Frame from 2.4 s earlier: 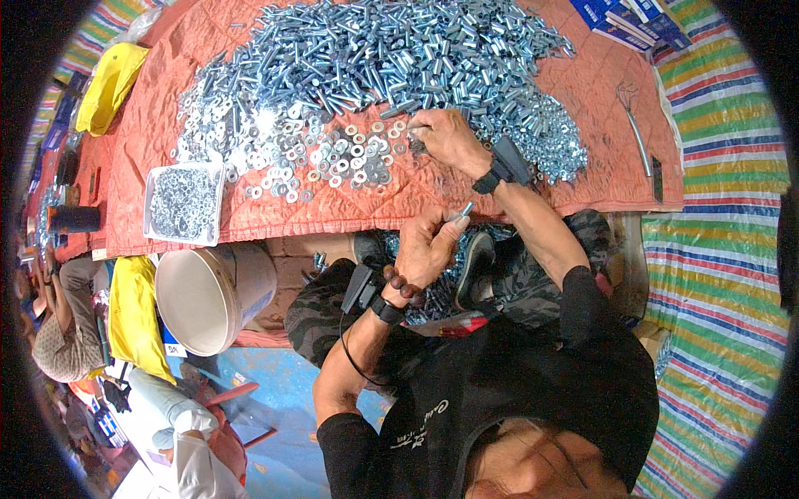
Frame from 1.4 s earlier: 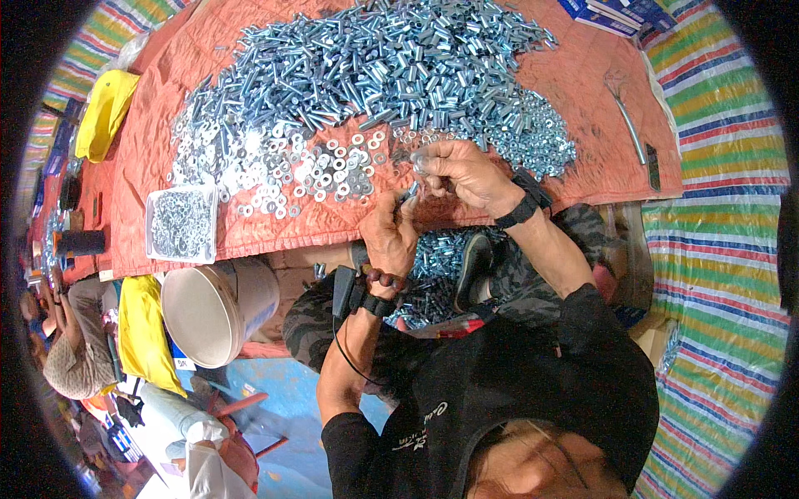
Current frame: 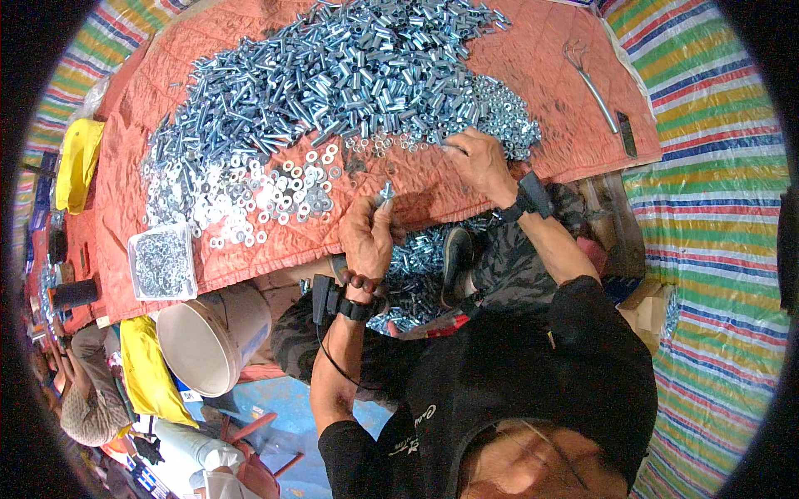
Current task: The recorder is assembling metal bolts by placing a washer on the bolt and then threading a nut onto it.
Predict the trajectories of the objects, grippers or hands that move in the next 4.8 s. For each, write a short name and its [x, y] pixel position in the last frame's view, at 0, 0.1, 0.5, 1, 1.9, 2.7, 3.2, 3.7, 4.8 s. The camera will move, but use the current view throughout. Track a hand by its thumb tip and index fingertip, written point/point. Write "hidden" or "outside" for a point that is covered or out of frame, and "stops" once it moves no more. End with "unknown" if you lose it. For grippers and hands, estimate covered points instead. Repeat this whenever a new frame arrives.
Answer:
silver bolt: [386, 193] [387, 194] [386, 194] [389, 196] [392, 201] [425, 230] hidden hidden hidden
silver bolt: hidden hidden hidden hidden hidden hidden hidden [323, 150] [347, 204]
silver hex nut: hidden hidden [425, 148] [416, 163] [398, 193] [432, 226] hidden hidden hidden
left hand: [389, 200]/[390, 201] [390, 200]/[391, 202] [391, 203]/[391, 205] [389, 208]/[385, 209] [379, 218]/[382, 207] [413, 241]/[411, 232] [401, 272]/[397, 266] [344, 200]/[349, 191] [352, 207]/[346, 198]
right hand: [446, 149]/[450, 144] [438, 149]/[442, 144] [431, 156]/[434, 152] [405, 198]/[397, 187] [410, 197]/[404, 190] [374, 148]/[373, 142] [314, 127]/[330, 118] [339, 160]/[349, 155] [354, 171]/[341, 161]

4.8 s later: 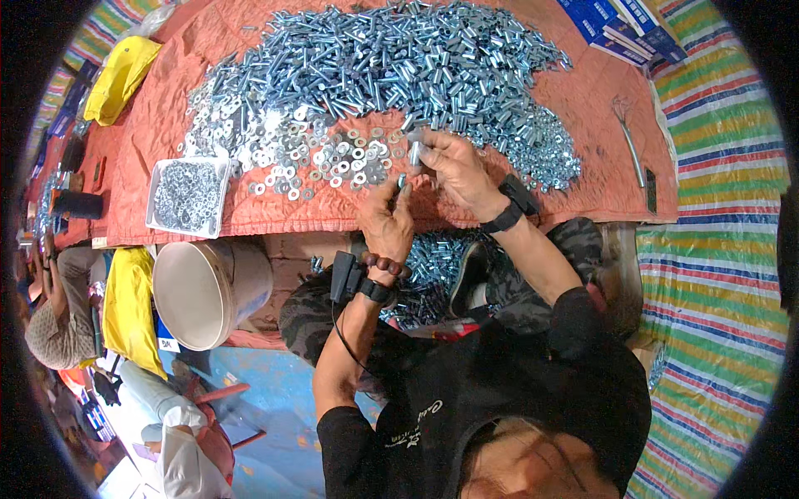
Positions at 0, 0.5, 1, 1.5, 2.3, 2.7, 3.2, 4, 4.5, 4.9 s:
silver bolt: [402, 182] [405, 183] [403, 187] [405, 188] [400, 190] [405, 187] [420, 186] [438, 192] stops
metal bolt sleeve: [416, 152] [412, 170] [403, 189] [402, 190] [398, 192] hidden hidden hidden hidden hidden
small metal washer: hidden hidden hidden hidden hidden [408, 184] [421, 185] [438, 192] hidden hidden
left hand: [408, 186]/[402, 176] [405, 187]/[401, 173] [406, 193]/[406, 175] [412, 191]/[415, 183] [406, 192]/[407, 185] [412, 192]/[407, 180] [415, 200]/[418, 177] [442, 197]/[438, 191] [442, 193]/[436, 187] [439, 199]/[435, 189]
right hand: [421, 152]/[408, 140] [424, 168]/[416, 155] [421, 195]/[406, 162] [418, 131]/[427, 130] [403, 153]/[401, 141] [415, 180]/[413, 182] [428, 185]/[426, 182] [506, 162]/[512, 157] [471, 169]/[471, 168] [447, 190]/[449, 183]

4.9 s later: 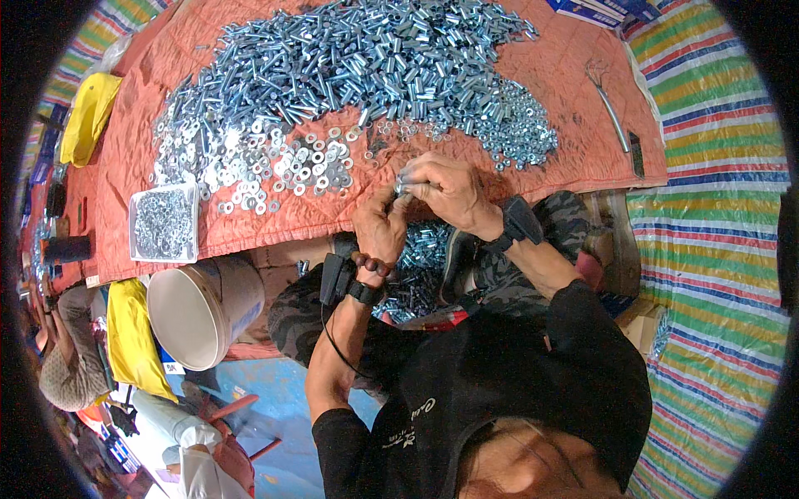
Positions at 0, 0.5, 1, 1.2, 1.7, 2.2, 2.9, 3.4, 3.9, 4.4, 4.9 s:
silver bolt: [399, 187] [403, 189] [393, 183] [389, 183] [396, 189] [404, 195] [408, 198] [411, 200] [404, 198] [418, 210] [425, 212]
silver hex nut: [402, 181] [406, 185] [398, 177] [393, 178] [400, 185] [407, 193] [411, 195] [414, 198] [408, 197] [423, 209] [430, 209]
left hand: [407, 195]/[402, 185] [395, 203]/[399, 183] [392, 192]/[392, 181] [391, 193]/[387, 180] [407, 200]/[406, 187] [408, 206]/[407, 193] [422, 223]/[419, 228] [409, 215]/[407, 197] [390, 213]/[396, 191] [421, 221]/[415, 214] [427, 222]/[420, 215]
right hand: [411, 185]/[412, 177] [409, 186]/[419, 178] [430, 182]/[409, 173] [418, 204]/[400, 190] [411, 189]/[413, 182] [416, 202]/[406, 188] [431, 216]/[414, 208] [421, 209]/[422, 193] [421, 207]/[418, 191] [433, 212]/[425, 198] [438, 210]/[432, 196]

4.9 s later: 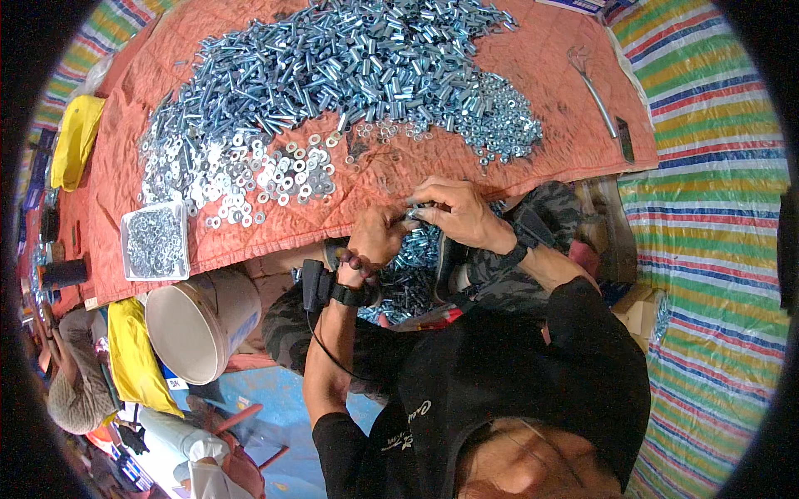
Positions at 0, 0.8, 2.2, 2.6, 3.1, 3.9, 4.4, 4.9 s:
silver bolt: [411, 213] [410, 209] [386, 197] [389, 192] [394, 200] [386, 195] [378, 189] [385, 191]
silver hex nut: [415, 211] [415, 206] [415, 179] stops
silver hex nut: hidden hidden [470, 144] [462, 149] [396, 199] [390, 190] [382, 185] [388, 187]
left hand: [413, 223]/[406, 216] [407, 223]/[411, 210] [384, 208]/[381, 205] [386, 203]/[382, 204] [394, 208]/[389, 201] [380, 205]/[384, 194] [382, 197]/[378, 186] [387, 202]/[383, 195]
right hand: [422, 211]/[415, 197] [421, 207]/[416, 194] [471, 149]/[477, 143] [458, 156]/[459, 145] [410, 198]/[394, 189] [412, 201]/[407, 209] [408, 211]/[397, 219] [397, 166]/[394, 166]

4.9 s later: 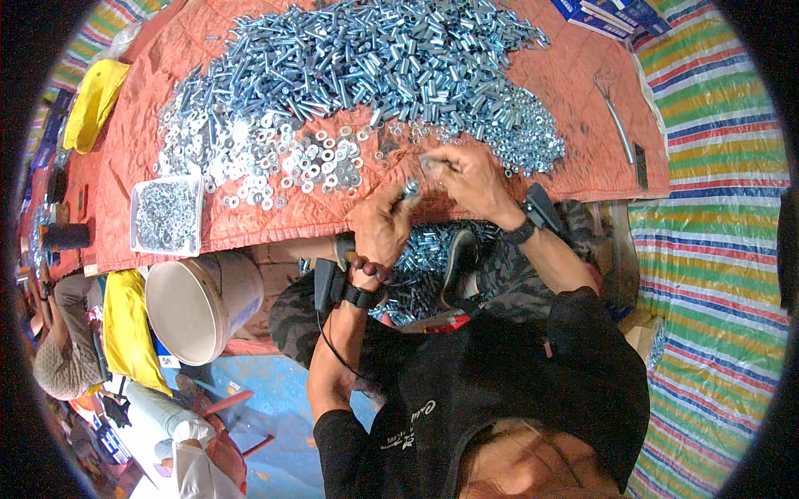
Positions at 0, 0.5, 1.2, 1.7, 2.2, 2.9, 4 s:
silver bolt: [409, 190] [441, 224] hidden hidden hidden hidden hidden
silver bolt: hidden hidden [348, 163] [360, 173] [360, 169] [366, 175] [361, 184]
silver hex nut: [413, 186] [449, 223] hidden hidden hidden hidden hidden
metal bolt sleeve: hidden hidden hidden hidden [383, 149] [380, 165] hidden
left hand: [411, 200]/[407, 193] [431, 244]/[427, 234] [346, 167]/[339, 155] [343, 174]/[344, 167] [341, 171]/[344, 162] [348, 173]/[357, 164] [347, 181]/[369, 195]
right hand: [425, 166]/[421, 165] [358, 113]/[367, 107] [368, 165]/[371, 160] [388, 119]/[382, 114] [390, 157]/[382, 151] [383, 175]/[375, 164] [383, 126]/[384, 125]

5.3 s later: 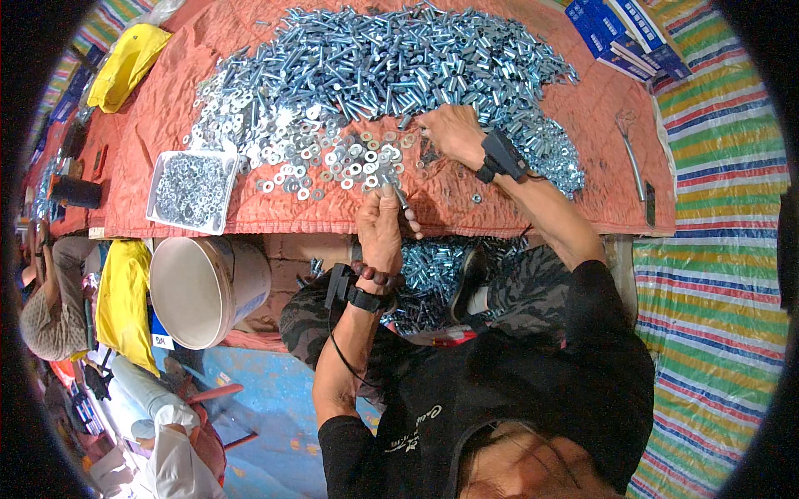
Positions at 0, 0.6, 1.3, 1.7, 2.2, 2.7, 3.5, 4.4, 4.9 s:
silver bolt: [396, 191] [395, 186] [391, 187] [394, 181] [395, 184] [399, 184] [402, 185] [419, 197] [411, 180]
left hand: [387, 188]/[400, 200] [392, 187]/[400, 194] [398, 193]/[401, 199] [402, 191]/[402, 194] [405, 193]/[405, 195] [407, 193]/[405, 194] [406, 193]/[405, 197] [420, 201]/[421, 184] [418, 190]/[419, 182]
right hand: [429, 131]/[428, 127] [423, 166]/[423, 161] [410, 149]/[414, 139] [410, 143]/[406, 131] [413, 140]/[413, 134] [412, 141]/[401, 131] [421, 151]/[417, 148] [438, 181]/[433, 181] [528, 193]/[528, 189]

